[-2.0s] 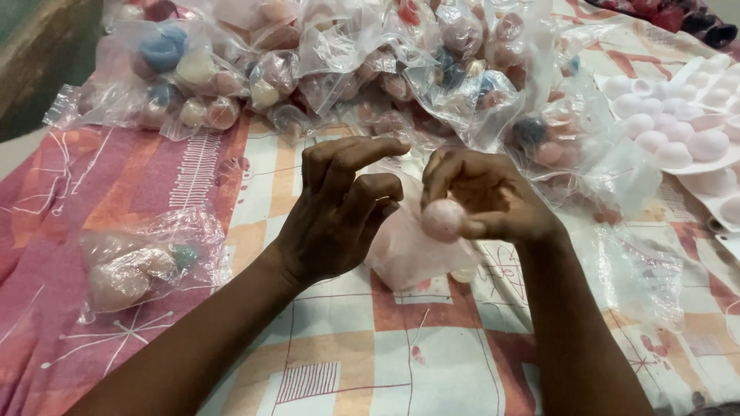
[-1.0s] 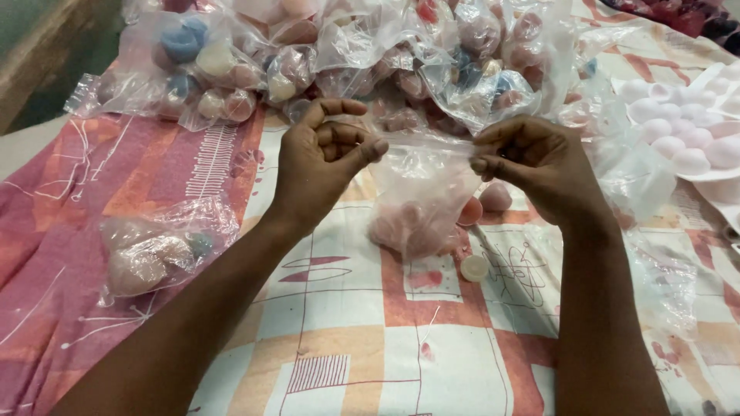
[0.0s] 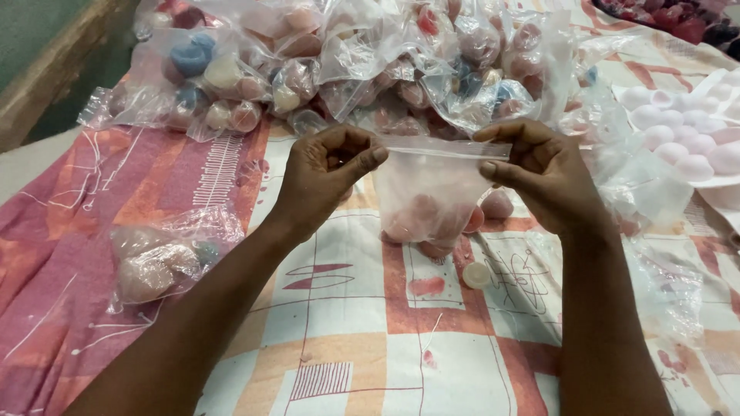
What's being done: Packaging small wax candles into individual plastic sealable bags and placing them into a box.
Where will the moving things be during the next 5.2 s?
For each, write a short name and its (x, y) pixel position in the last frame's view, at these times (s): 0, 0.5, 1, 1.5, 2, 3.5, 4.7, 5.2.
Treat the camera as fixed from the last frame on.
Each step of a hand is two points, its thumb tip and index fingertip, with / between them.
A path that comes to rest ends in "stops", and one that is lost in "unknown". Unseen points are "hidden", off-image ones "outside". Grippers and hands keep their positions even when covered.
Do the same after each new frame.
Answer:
large zip bag of pink candles: (430, 193) (426, 193) (426, 198) (416, 210) (416, 208) (377, 182) (354, 205) (333, 204)
left hand: (381, 154)/(377, 155) (387, 157)/(382, 156) (399, 162)/(393, 158) (409, 173)/(401, 169) (413, 175)/(405, 168) (369, 142)/(362, 114) (361, 141)/(351, 129) (323, 180)/(325, 160)
right hand: (484, 169)/(483, 139) (476, 162)/(484, 159) (458, 164)/(466, 163) (434, 175)/(443, 173) (431, 167)/(434, 166) (441, 168)/(468, 174) (413, 159)/(421, 121) (370, 183)/(371, 184)

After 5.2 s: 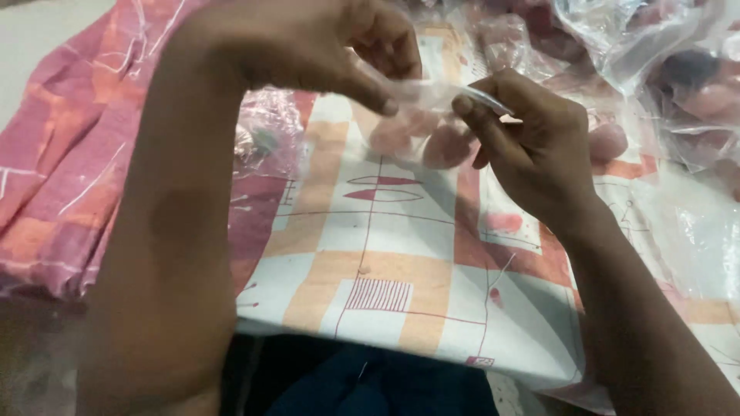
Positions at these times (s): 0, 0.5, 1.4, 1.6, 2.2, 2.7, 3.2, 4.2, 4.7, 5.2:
large zip bag of pink candles: (425, 121) (191, 126) (191, 117) stops
small zip bag of mauve candles: hidden hidden (523, 113) (497, 73) (508, 58) (488, 82) (509, 142) (489, 140) (487, 137) (496, 100)
right hand: (464, 105)/(461, 107) (266, 182)/(263, 151) (586, 50)/(524, 51) (549, 122)/(543, 57) (546, 95)/(532, 82) (554, 90)/(534, 87) (529, 100)/(533, 105) (530, 74)/(500, 128) (517, 94)/(500, 124) (545, 76)/(541, 86)

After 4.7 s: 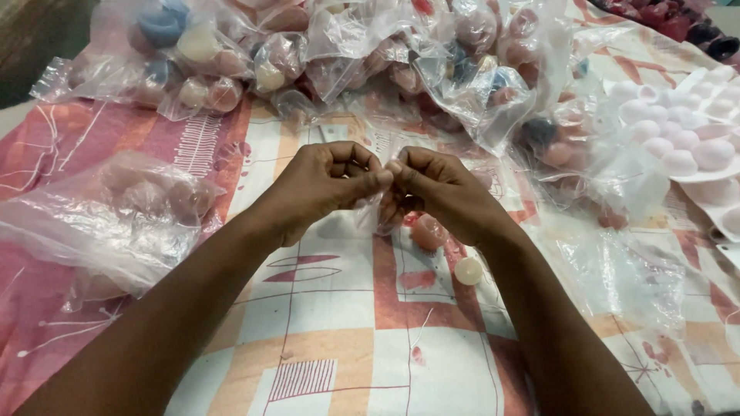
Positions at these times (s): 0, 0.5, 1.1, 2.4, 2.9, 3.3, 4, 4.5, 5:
small zip bag of mauve candles: (382, 202) (381, 173) (401, 164) (419, 151) (402, 146) (401, 150) (395, 139) (391, 154) (392, 140)
round mauve candle: hidden hidden hidden (478, 141) (478, 182) (477, 183) (458, 114) (399, 160) (382, 164)
left hand: (387, 184)/(380, 177) (370, 142)/(364, 144) (372, 135)/(373, 121) (380, 149)/(384, 126) (359, 134)/(370, 130) (362, 142)/(369, 137) (354, 136)/(362, 134) (370, 139)/(374, 141) (352, 125)/(348, 130)
right hand: (396, 168)/(390, 190) (416, 151)/(416, 157) (417, 190)/(396, 130) (467, 161)/(472, 132) (470, 199)/(478, 188) (472, 178)/(490, 169) (473, 118)/(480, 111) (443, 135)/(439, 134) (431, 153)/(439, 150)

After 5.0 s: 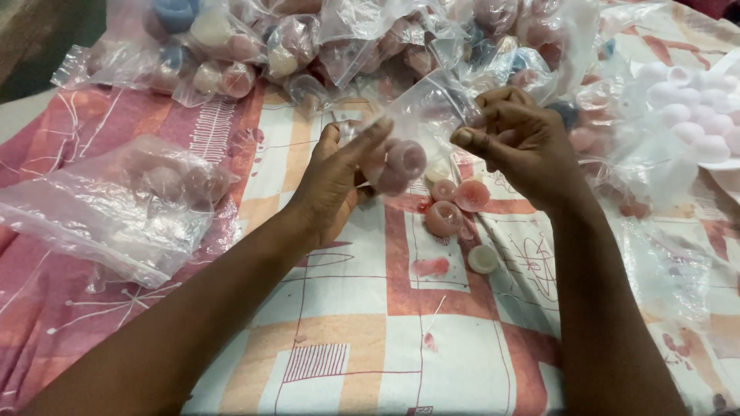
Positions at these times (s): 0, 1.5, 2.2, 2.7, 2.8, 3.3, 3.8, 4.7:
large zip bag of pink candles: (121, 206) (121, 206) (121, 206) (121, 206) (121, 206) (121, 206) (171, 211) (272, 245)
small zip bag of mauve candles: (416, 133) (424, 176) (419, 182) (415, 189) (410, 188) (365, 187) (340, 207) (381, 199)
round mauve candle: (406, 158) (427, 196) (423, 203) (417, 198) (409, 200) (354, 210) (328, 220) (381, 209)
left hand: (376, 119)/(370, 124) (401, 142)/(388, 142) (408, 161)/(398, 153) (410, 166)/(401, 155) (405, 165)/(394, 154) (365, 161)/(362, 144) (96, 249)/(112, 210) (303, 219)/(271, 199)
right hand: (459, 146)/(466, 142) (471, 160)/(467, 134) (453, 169)/(456, 161) (432, 171)/(433, 160) (436, 177)/(439, 166) (361, 222)/(360, 181) (344, 216)/(340, 198) (397, 160)/(384, 142)

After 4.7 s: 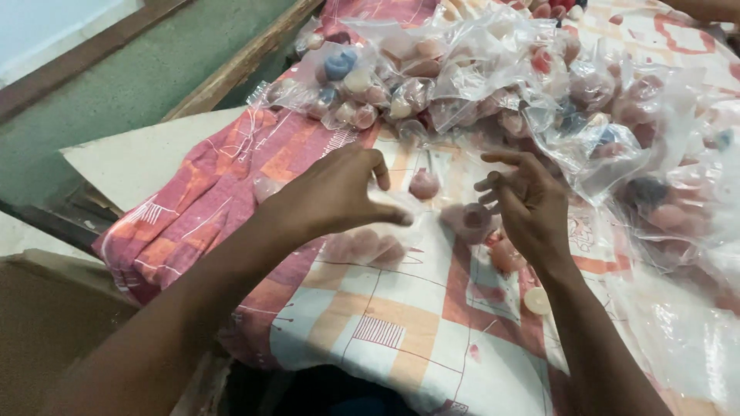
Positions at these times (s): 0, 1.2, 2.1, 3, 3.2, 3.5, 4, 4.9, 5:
large zip bag of pink candles: (368, 231) outside hidden hidden hidden hidden hidden hidden hidden
small zip bag of mauve candles: (474, 210) outside hidden hidden hidden hidden hidden hidden hidden
bag of beige and teal candles: (272, 191) (272, 191) (272, 191) (107, 323) hidden hidden hidden hidden hidden
zip bag of blue and cream candles: hidden hidden hidden hidden hidden hidden (623, 114) (525, 173) (524, 174)
left hand: (402, 210)/(379, 189) outside (351, 238)/(349, 205) (66, 294)/(78, 295) (47, 340)/(43, 329) (330, 190)/(333, 183) (520, 172)/(531, 168) (512, 149)/(513, 150) (515, 144)/(515, 147)
right hand: (497, 177)/(489, 158) outside/(87, 415) (433, 198)/(424, 180) unknown

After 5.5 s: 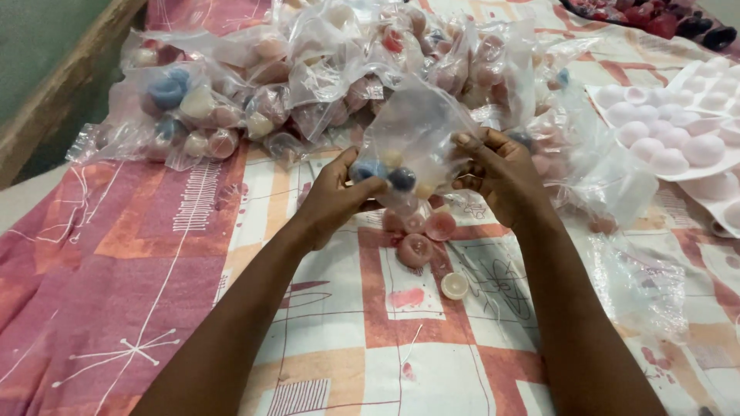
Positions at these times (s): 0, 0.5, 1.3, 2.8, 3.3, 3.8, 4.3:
zip bag of blue and cream candles: (410, 144) (397, 141) (397, 204) (421, 187) (426, 178) (434, 184) (442, 190)
left hand: (387, 184)/(385, 163) (371, 151)/(368, 149) (382, 166)/(356, 141) (414, 161)/(416, 181) (393, 152)/(398, 179) unknown
right hand: (467, 139)/(458, 139) (466, 139)/(453, 148) (437, 191)/(429, 181) (429, 166)/(425, 179) (446, 162)/(453, 176) unknown

